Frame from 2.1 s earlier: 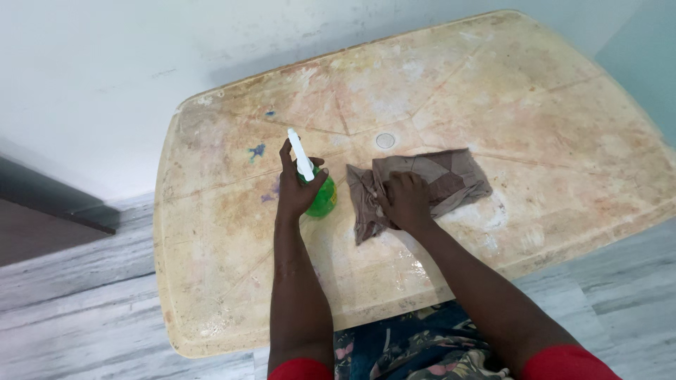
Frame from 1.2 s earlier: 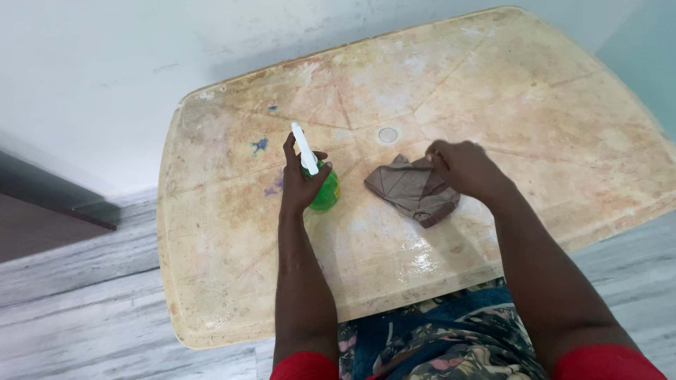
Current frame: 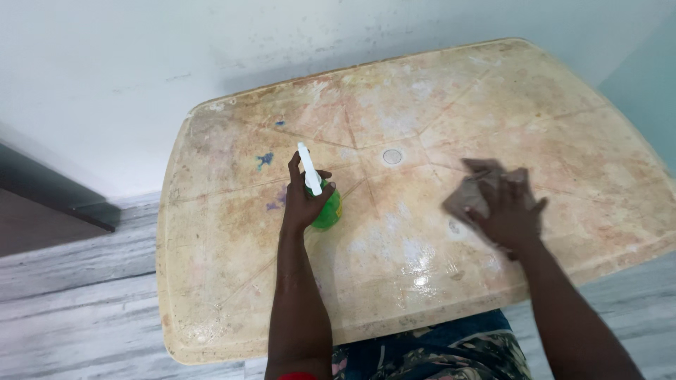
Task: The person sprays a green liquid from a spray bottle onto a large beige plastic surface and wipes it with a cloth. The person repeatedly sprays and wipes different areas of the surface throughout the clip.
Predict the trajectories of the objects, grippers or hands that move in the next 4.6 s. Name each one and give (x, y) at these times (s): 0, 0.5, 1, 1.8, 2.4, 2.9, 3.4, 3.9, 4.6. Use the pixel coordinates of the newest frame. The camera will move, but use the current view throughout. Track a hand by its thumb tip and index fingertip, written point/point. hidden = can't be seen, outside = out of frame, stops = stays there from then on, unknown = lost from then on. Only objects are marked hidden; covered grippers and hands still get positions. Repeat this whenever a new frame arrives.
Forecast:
green spray bottle with white nozzle: (320, 198) (319, 194) (320, 190) (325, 193) (326, 193) (324, 195) (274, 198) stops
gray-brown cloth: (491, 201) (485, 166) (362, 151) (489, 136) (381, 128) (554, 127) (530, 200) (361, 273) (567, 216)
left hand: (333, 186)/(301, 152) (332, 181)/(302, 146) (338, 181)/(306, 147) (342, 179)/(311, 148) (337, 184)/(312, 154) (334, 183)/(309, 156) (278, 177)/(235, 161) (277, 182)/(230, 165) (284, 180)/(239, 162)
right hand: (468, 213)/(488, 180) (443, 168)/(474, 145) (336, 177)/(341, 143) (446, 136)/(478, 119) (361, 145)/(363, 119) (520, 124)/(539, 106) (480, 211)/(498, 182) (343, 324)/(334, 278) (525, 223)/(548, 188)

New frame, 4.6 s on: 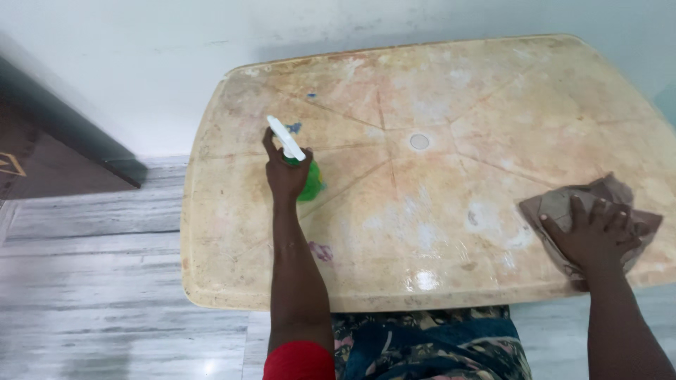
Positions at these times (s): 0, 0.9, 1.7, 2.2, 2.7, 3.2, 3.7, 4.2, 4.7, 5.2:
green spray bottle with white nozzle: (301, 169) (298, 171) (264, 168) (256, 167) (262, 170) (262, 169) (264, 172) (276, 176) (278, 174) (279, 170)
gray-brown cloth: (589, 224) (418, 135) (324, 132) (336, 230) (336, 162) (438, 109) (606, 192) (424, 191) (396, 173) (558, 139)
left hand: (310, 151)/(270, 128) (307, 153)/(269, 128) (264, 151)/(221, 136) (258, 148)/(209, 138) (262, 150)/(216, 138) (261, 148)/(215, 138) (265, 149)/(217, 137) (278, 154)/(231, 140) (279, 152)/(232, 137) (279, 149)/(234, 133)
right hand: (544, 226)/(574, 194) (397, 149)/(409, 119) (305, 157)/(304, 132) (328, 274)/(306, 243) (319, 185)/(313, 149) (414, 115)/(430, 90) (569, 181)/(607, 165) (387, 212)/(401, 180) (368, 186)/(376, 158) (518, 142)/(542, 121)

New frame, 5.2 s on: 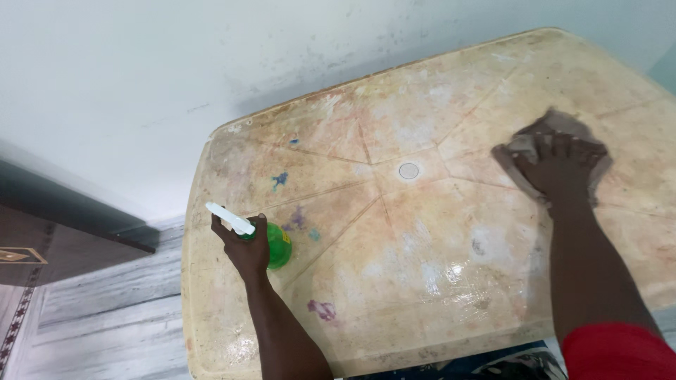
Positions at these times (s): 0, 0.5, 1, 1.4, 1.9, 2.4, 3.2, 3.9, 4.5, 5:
green spray bottle with white nozzle: (266, 239) (292, 236) (291, 237) (292, 238) (296, 239) (294, 239) (296, 239) stops
gray-brown cloth: (552, 155) (487, 187) (423, 269) (511, 282) (553, 215) (420, 198) (508, 244) (364, 196) (476, 286) (520, 190)
left hand: (263, 218)/(216, 209) (293, 214)/(250, 199) (293, 218)/(252, 199) (293, 219)/(253, 200) (302, 220)/(258, 198) (299, 220)/(257, 199) (300, 220)/(258, 200) (305, 216)/(264, 198) stops
right hand: (510, 163)/(532, 138) (443, 202)/(458, 171) (396, 310)/(390, 269) (476, 312)/(478, 268) (512, 219)/(549, 182) (389, 216)/(401, 179) (476, 256)/(493, 211) (343, 208)/(354, 172) (450, 298)/(452, 255) (493, 189)/(515, 164)

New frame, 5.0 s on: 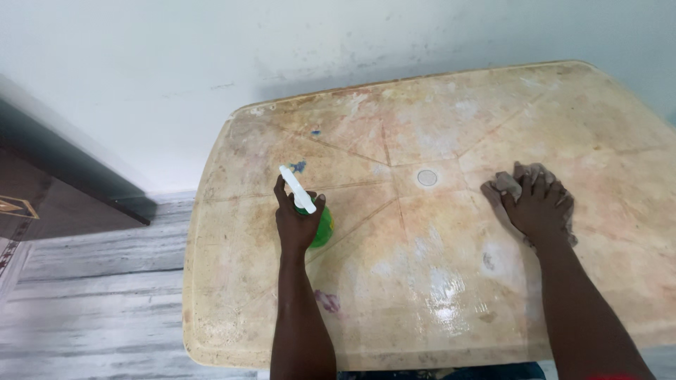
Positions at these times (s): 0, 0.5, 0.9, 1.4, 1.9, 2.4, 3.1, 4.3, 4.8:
gray-brown cloth: (529, 199) (420, 182) (432, 262) (492, 223) (434, 161) (393, 245) (469, 228) (447, 258) (429, 215)
right hand: (503, 196)/(527, 174) (400, 182)/(415, 155) (410, 273)/(410, 239) (472, 225)/(483, 196) (411, 161)/(432, 135) (371, 265)/(373, 222) (447, 234)/(453, 199) (423, 270)/(427, 235) (406, 225)/(414, 192)

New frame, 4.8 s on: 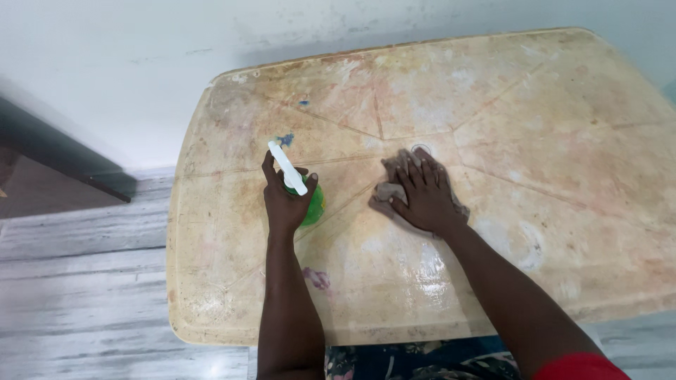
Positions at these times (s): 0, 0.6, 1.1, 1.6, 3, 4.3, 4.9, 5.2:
green spray bottle with white nozzle: (304, 197) (301, 194) (302, 197) (300, 198) (300, 199) (302, 191) (308, 209) (276, 202)
gray-brown cloth: (416, 191) (398, 130) (385, 199) (372, 218) (636, 214) (466, 197) (471, 206) (451, 193)
left hand: (315, 178)/(273, 149) (313, 177)/(272, 151) (315, 178)/(272, 152) (314, 177)/(271, 151) (313, 179)/(270, 154) (314, 171)/(263, 150) (321, 187)/(271, 164) (282, 179)/(232, 165)
right hand: (393, 201)/(401, 168) (376, 135)/(388, 109) (366, 214)/(369, 177) (355, 233)/(354, 197) (609, 199)/(647, 184) (441, 199)/(458, 169) (448, 212)/(462, 181) (423, 200)/(440, 169)

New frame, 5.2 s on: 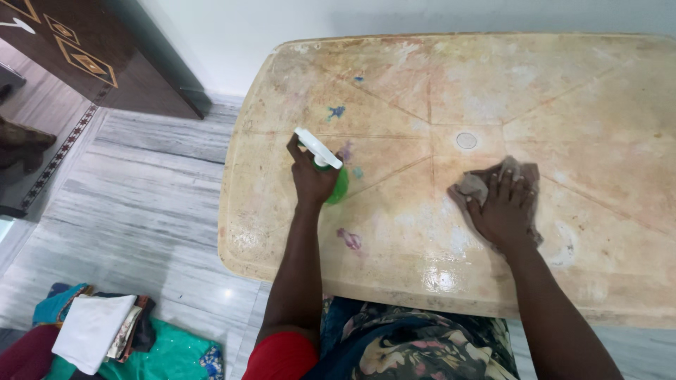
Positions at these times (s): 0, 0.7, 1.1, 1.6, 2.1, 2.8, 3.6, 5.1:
green spray bottle with white nozzle: (330, 174) (289, 142) (300, 140) (308, 140) (307, 141) (306, 141) (309, 145) (300, 144)
gray-brown cloth: (497, 198) (366, 178) (400, 105) (357, 140) (371, 232) (391, 113) (381, 242) (560, 235)
left hand: (340, 154)/(298, 133) (299, 124)/(252, 110) (313, 121)/(266, 107) (318, 122)/(270, 104) (316, 122)/(269, 105) (312, 121)/(269, 106) (317, 125)/(269, 109) (309, 125)/(263, 106)
right hand: (467, 200)/(491, 173) (352, 189)/(354, 159) (382, 104)/(391, 83) (337, 153)/(336, 125) (352, 251)/(345, 222) (375, 121)/(377, 97) (365, 260)/(354, 229) (533, 224)/(568, 199)

